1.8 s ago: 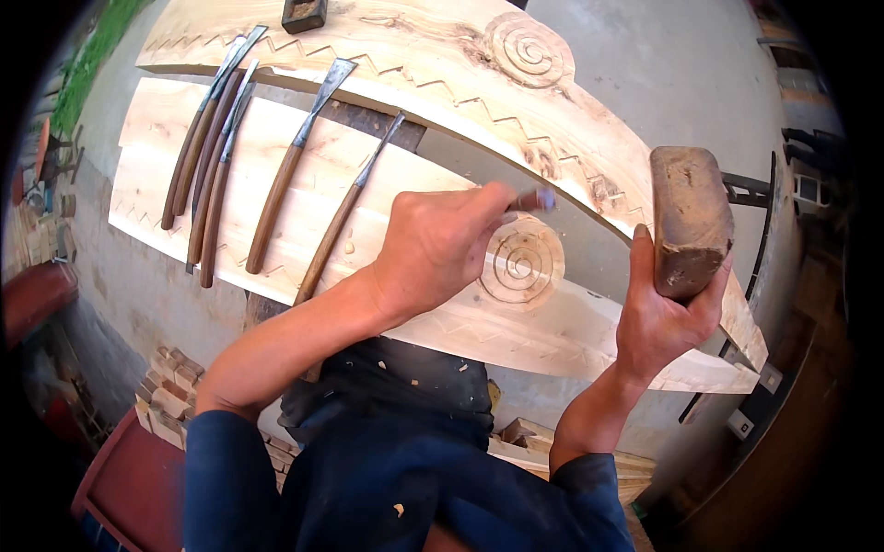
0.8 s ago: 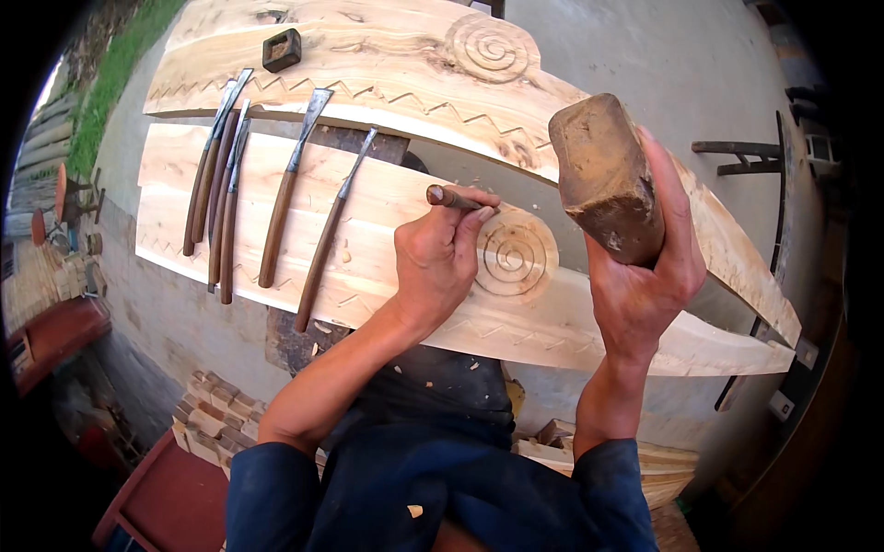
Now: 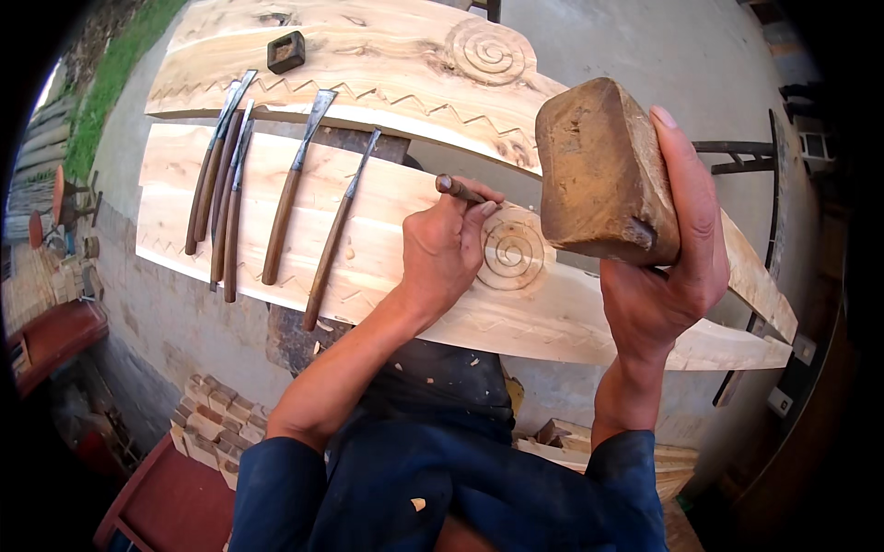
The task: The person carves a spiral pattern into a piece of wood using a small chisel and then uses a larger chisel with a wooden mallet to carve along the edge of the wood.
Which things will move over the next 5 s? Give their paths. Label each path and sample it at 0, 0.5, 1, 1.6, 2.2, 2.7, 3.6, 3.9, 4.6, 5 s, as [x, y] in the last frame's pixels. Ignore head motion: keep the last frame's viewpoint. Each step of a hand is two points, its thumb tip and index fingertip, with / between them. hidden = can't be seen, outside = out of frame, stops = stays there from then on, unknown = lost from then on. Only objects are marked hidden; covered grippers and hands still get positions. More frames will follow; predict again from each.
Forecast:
wooden mallet: [608, 177] [576, 189] [576, 192] [628, 211] [587, 203] [670, 256] [644, 290] stops
small short-handled chisel: [467, 193] hidden hidden [498, 187] [516, 205] [235, 104] [255, 194] stops
long flat chisel with dark handle: [209, 155] [209, 155] [209, 155] [209, 155] [209, 155] [209, 155] [213, 156] [216, 155] [213, 150] [192, 168]
left hand: [479, 206]/[485, 198] [491, 221]/[503, 207] [500, 211]/[505, 207] [502, 210]/[504, 191] [508, 212]/[510, 202] [246, 143]/[239, 145] [213, 193]/[203, 199] [212, 196]/[203, 202] [194, 207]/[182, 209] [175, 209]/[167, 212]
right hand: [600, 193]/[648, 118] [598, 201]/[585, 124] [594, 196]/[577, 129] [586, 206]/[651, 127] [605, 212]/[588, 133] [653, 267]/[686, 243] [631, 283]/[669, 262] [633, 283]/[670, 263] [626, 282]/[668, 260] [623, 284]/[667, 263]

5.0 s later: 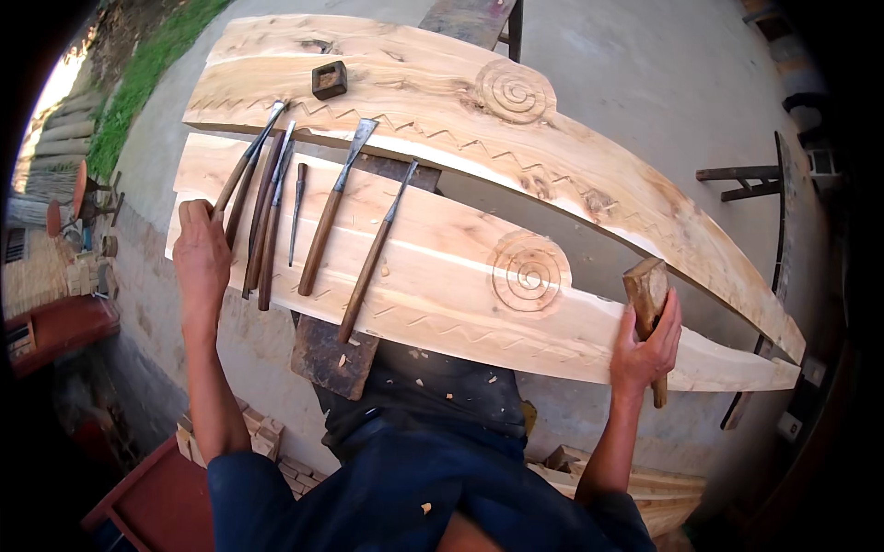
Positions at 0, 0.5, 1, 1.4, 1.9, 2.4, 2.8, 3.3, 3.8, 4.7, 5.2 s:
wooden mallet: [649, 315] [650, 314] [649, 312] [672, 281] [611, 106] [605, 82] [599, 62] [591, 38] [651, 94] hidden hidden
long flat chisel with dark handle: [233, 179] [349, 274] [408, 161] [468, 125] [494, 130] [513, 130] [537, 129] [546, 136] [512, 133] [525, 134] [532, 134]
left hand: [215, 216]/[207, 218] [310, 251]/[249, 230] [441, 235]/[435, 221] [507, 183]/[500, 176] [518, 185]/[511, 171] [527, 188]/[522, 175] [536, 192]/[534, 178] [544, 199]/[544, 186] [524, 184]/[520, 172] [528, 189]/[524, 176] [535, 191]/[531, 181]
right hand: [634, 308]/[674, 287] [635, 309]/[675, 289] [637, 313]/[675, 283] [703, 269]/[659, 250] [582, 120]/[597, 106] [540, 34]/outside [549, 24]/outside [566, 55]/[555, 8] [565, 34]/outside [557, 24]/outside [574, 9]/outside

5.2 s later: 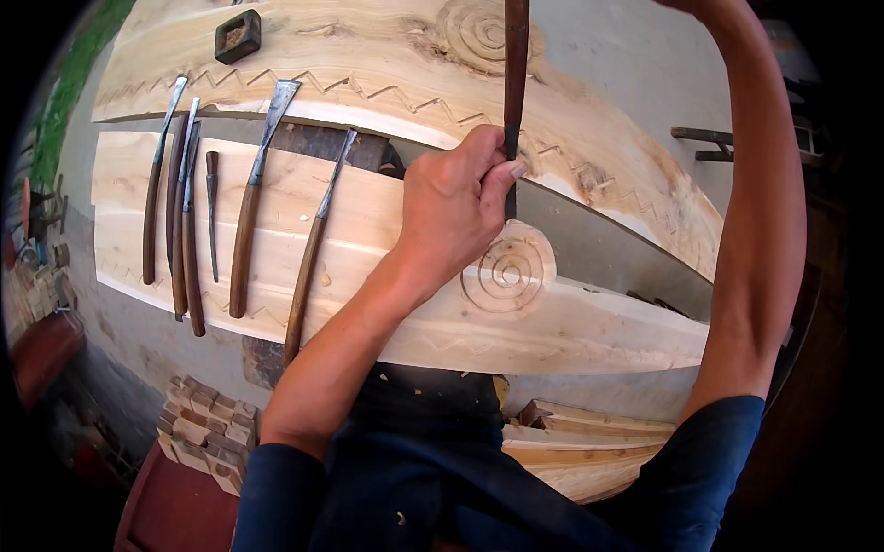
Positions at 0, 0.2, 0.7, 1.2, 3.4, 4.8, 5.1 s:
wooden mallet: hidden [704, 31] [711, 169] [668, 260] hidden [826, 207] [713, 228]
long flat chisel with dark handle: [514, 90] [528, 89] [404, 69] [361, 72] [517, 93] [638, 198] [576, 144]
left hand: [512, 162]/[506, 148] [515, 163]/[510, 152] [467, 120]/[465, 112] [445, 140]/[431, 122] [510, 162]/[504, 152] [523, 217]/[542, 202] [504, 196]/[510, 187]
right hand: outside outside [689, 181]/[722, 159] [655, 251]/[695, 239] unknown

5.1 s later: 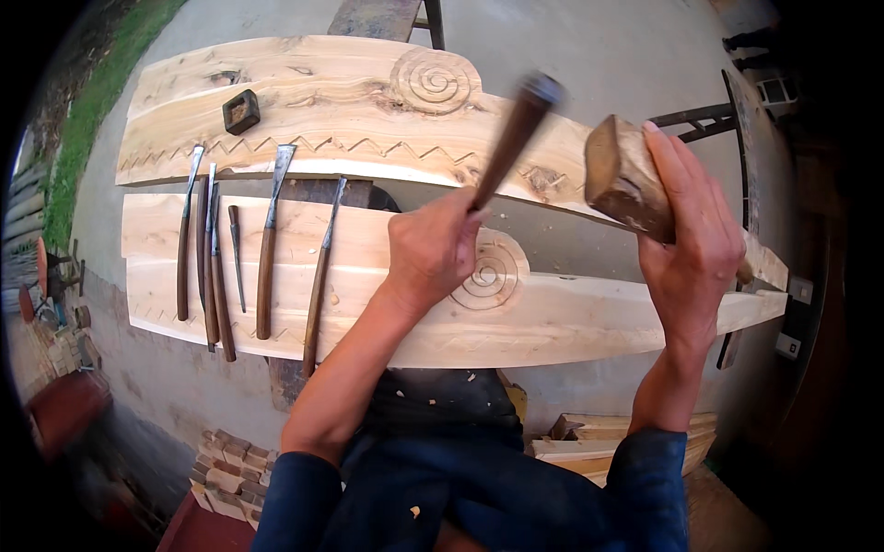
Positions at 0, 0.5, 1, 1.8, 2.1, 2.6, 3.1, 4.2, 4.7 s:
wooden mallet: [638, 186] [674, 263] [666, 275] stops
long flat chisel with dark handle: [504, 155] [205, 276] [170, 268] [207, 303] [238, 286] [232, 275] stops
long narrow-bladed chisel: [322, 272] [322, 272] [322, 272] [322, 282] [340, 299] [259, 35] [556, 66] [339, 237] [335, 215]
left hand: [469, 212]/[470, 203] [268, 288]/[263, 274] [198, 301]/[201, 294] [182, 280]/[182, 264] [230, 257]/[232, 243] [279, 290]/[275, 268] [507, 411]/[507, 370] [233, 187]/[239, 195] [223, 218]/[260, 170]
right hand: [649, 204]/[646, 135] [657, 267]/[691, 243] [506, 271]/[515, 236] [339, 301]/[313, 281] [343, 281]/[321, 281] [242, 69]/[247, 51] [500, 107]/[521, 88] [293, 238]/[300, 212] [294, 209]/[308, 188]

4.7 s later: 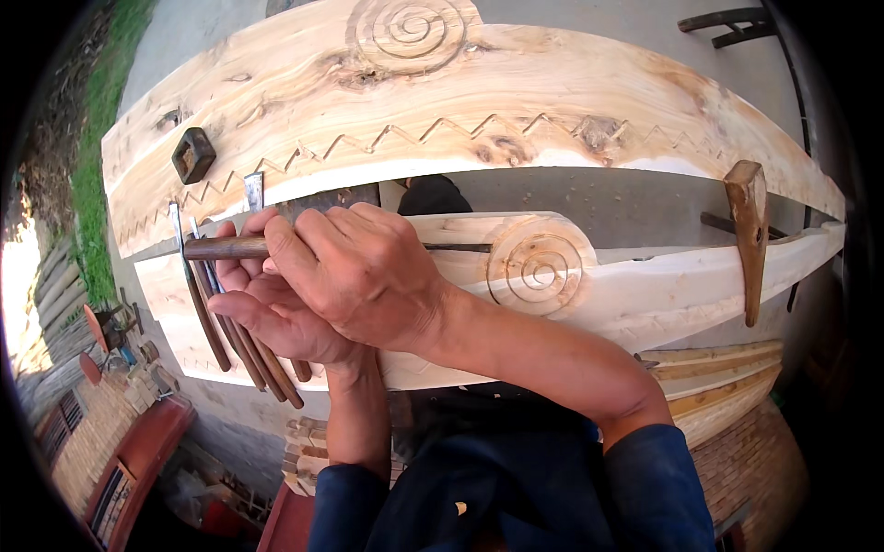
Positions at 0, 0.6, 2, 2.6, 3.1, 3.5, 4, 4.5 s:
long narrow-bladed chisel: [331, 247] [321, 243] [321, 229] [332, 222] [327, 212] [322, 206] [355, 168] [329, 228]
left hand: [204, 308]/[230, 223] [243, 283]/[252, 198] [278, 284]/[256, 196] [311, 261]/[274, 184] [307, 284]/[261, 194] [316, 299]/[257, 202] [331, 241]/[286, 166] [273, 279]/[275, 195]
right hand: [276, 266]/[284, 233] [265, 265]/[275, 222] [271, 250]/[276, 203] [287, 217]/[296, 188] [275, 224]/[283, 180] [274, 216]/[284, 177] [305, 170]/[320, 144] [282, 251]/[277, 188]

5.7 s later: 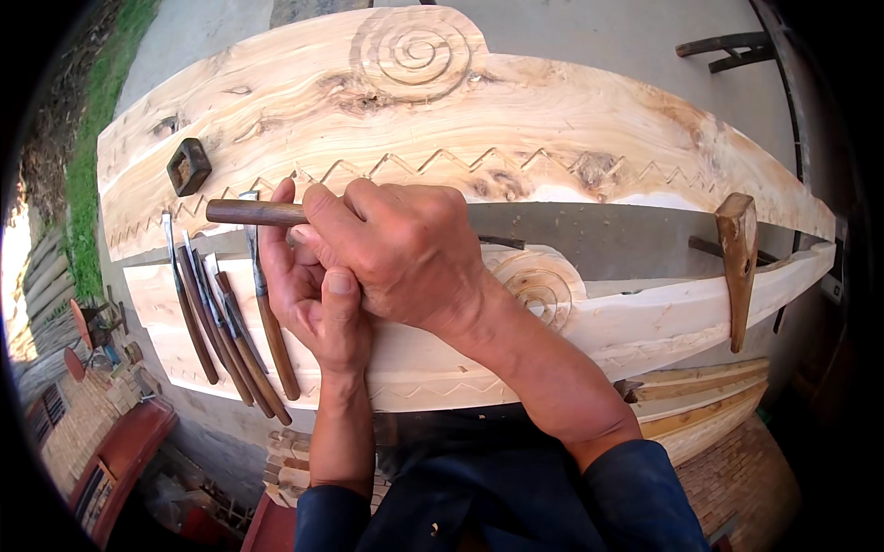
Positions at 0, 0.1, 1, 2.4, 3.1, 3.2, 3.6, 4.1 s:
long narrow-bladed chisel: [362, 224] [368, 224] [324, 260] [317, 300] [325, 284] [321, 291] [312, 304] [310, 289]
left hand: [333, 269]/[276, 191] [339, 263]/[281, 191] [259, 352]/[252, 270] [241, 367]/[248, 288] [226, 291]/[277, 237] [224, 303]/[275, 243] [216, 325]/[255, 254] [228, 299]/[274, 235]
right hand: [306, 239]/[323, 213] [310, 237]/[327, 214] [280, 275]/[284, 236] [265, 316]/[263, 281] [272, 292]/[289, 279] [261, 302]/[288, 286] [229, 327]/[260, 290] [234, 314]/[257, 279]

